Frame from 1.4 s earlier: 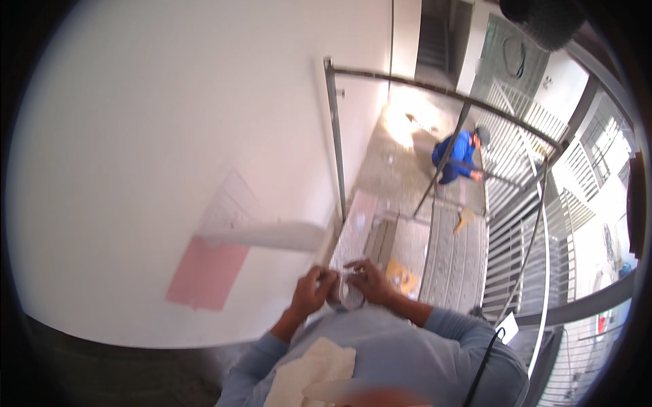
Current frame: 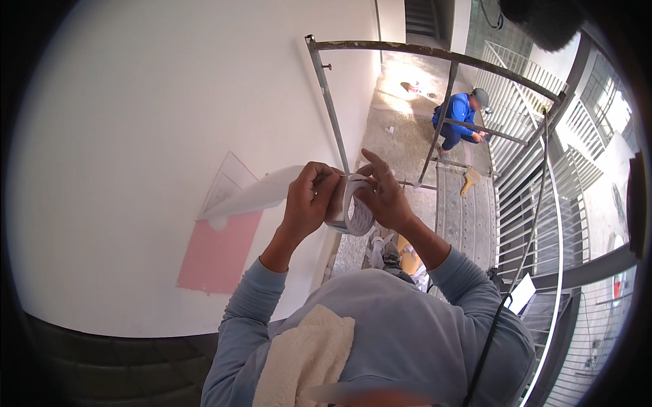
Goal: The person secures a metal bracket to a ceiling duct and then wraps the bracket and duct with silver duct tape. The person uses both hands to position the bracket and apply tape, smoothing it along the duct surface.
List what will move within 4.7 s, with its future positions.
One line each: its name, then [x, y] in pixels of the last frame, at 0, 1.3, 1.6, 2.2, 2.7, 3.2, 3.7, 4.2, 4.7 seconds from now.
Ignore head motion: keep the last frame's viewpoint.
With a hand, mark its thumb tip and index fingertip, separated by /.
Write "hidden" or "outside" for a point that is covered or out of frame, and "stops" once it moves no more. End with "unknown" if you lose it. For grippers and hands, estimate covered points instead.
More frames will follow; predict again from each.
roll of silver foil tape: [349, 205] [396, 89] [393, 15] outside outside outside outside outside outside
left hand: [333, 176]/[332, 176] [372, 80]/[359, 60] outside outside unknown
right hand: [358, 192]/[362, 159] [401, 70]/[394, 53] outside outside outside outside outside outside outside

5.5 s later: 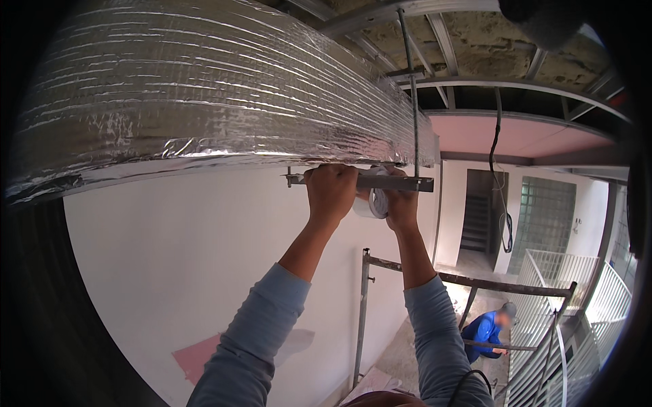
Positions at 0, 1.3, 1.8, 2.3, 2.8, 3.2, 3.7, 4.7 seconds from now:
roll of silver foil tape: [371, 199] [380, 200] [385, 201] [400, 200] [402, 198] [398, 199] [395, 202] [402, 203]
left hand: [350, 168]/[345, 179] [357, 164]/[354, 165] [362, 167]/[361, 177] [367, 174]/[364, 167] [357, 178]/[371, 164] [361, 175]/[376, 166] [367, 173]/[369, 165] [372, 172]/[371, 163]
right hand: [381, 179]/[381, 169] [391, 181]/[391, 171] [399, 181]/[400, 169] [413, 183]/[414, 171] [413, 177]/[414, 168] [408, 181]/[409, 171] [407, 183]/[409, 178] [410, 186]/[405, 179]

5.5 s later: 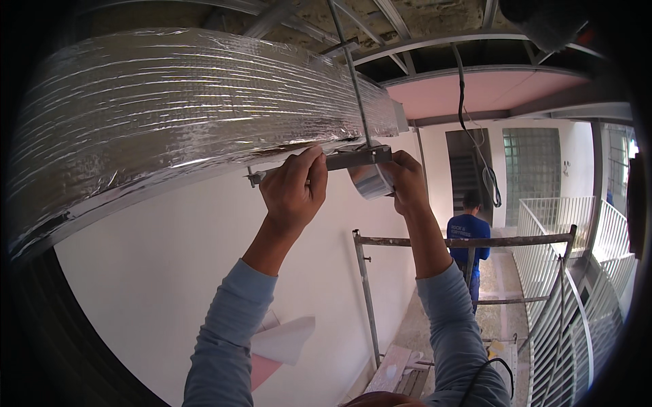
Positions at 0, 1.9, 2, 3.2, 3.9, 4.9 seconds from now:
roll of silver foil tape: [372, 178] [370, 178] [370, 179] [373, 174] [373, 175] [368, 165]
left hand: [321, 154]/[318, 149] [303, 159]/[299, 153] [302, 158]/[298, 153] [302, 149]/[294, 142] [297, 149]/[288, 147] [342, 197]/[342, 163]

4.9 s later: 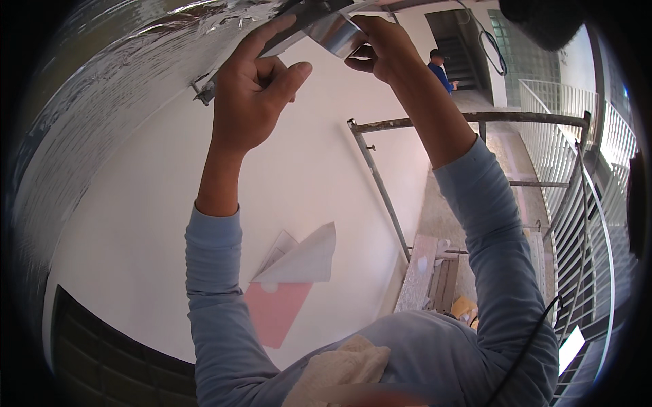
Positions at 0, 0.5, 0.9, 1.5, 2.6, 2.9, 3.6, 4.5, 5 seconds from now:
roll of silver foil tape: [336, 34] [335, 35] [335, 36] [334, 38] [328, 46] [335, 46] [353, 42] stops
left hand: [306, 67]/[294, 29] [265, 65]/[250, 36] [278, 51]/[264, 9] [282, 67]/[277, 22] [291, 58]/[279, 43] [346, 59]/[331, 45] [352, 42]/[323, 17] [341, 24]/[340, 19] [331, 17]/[343, 17]

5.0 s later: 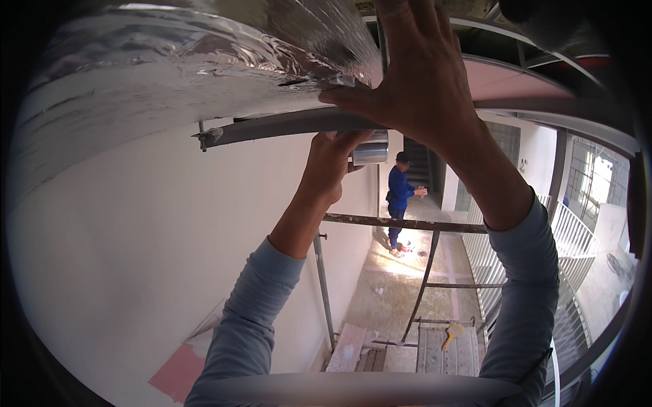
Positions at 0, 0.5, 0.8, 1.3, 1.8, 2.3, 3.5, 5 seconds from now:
left hand: [368, 121]/[369, 120] [367, 120]/[365, 120] [365, 119]/[370, 127] [365, 123]/[365, 121] [367, 124]/[368, 122] [365, 122]/[364, 118] [362, 121]/[359, 116] [351, 115]/[352, 120]
right hand: [337, 103]/outside [330, 96]/outside [319, 102]/outside [298, 115]/[304, 4] [317, 109]/[332, 50] [331, 102]/[336, 40] [357, 79]/outside [360, 115]/[370, 103]

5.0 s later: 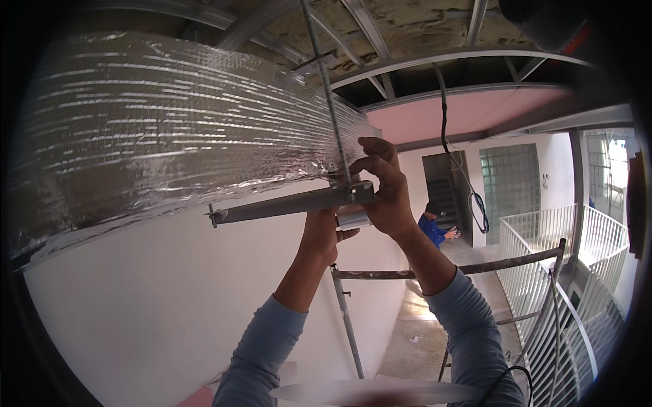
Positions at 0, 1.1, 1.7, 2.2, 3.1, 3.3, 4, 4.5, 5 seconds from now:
roll of silver foil tape: [352, 215] [340, 214] [349, 207] [339, 214] [340, 193] [341, 189] [341, 188] stops
left hand: [338, 186]/[344, 188] [325, 184]/[337, 185] [323, 180]/[336, 185] [310, 179]/[329, 186] [323, 221]/[321, 210] [322, 221]/[324, 189] [318, 204]/[329, 161] [325, 192]/[324, 177] [325, 185]/[252, 188]
right hand: [344, 187]/[351, 173] [342, 205]/[352, 174] [362, 203]/[371, 162] [338, 201]/[346, 180] [351, 175]/[352, 172] [351, 168]/[352, 167] [352, 173]/[353, 173] [354, 178]/[354, 179] [358, 177]/[357, 179]

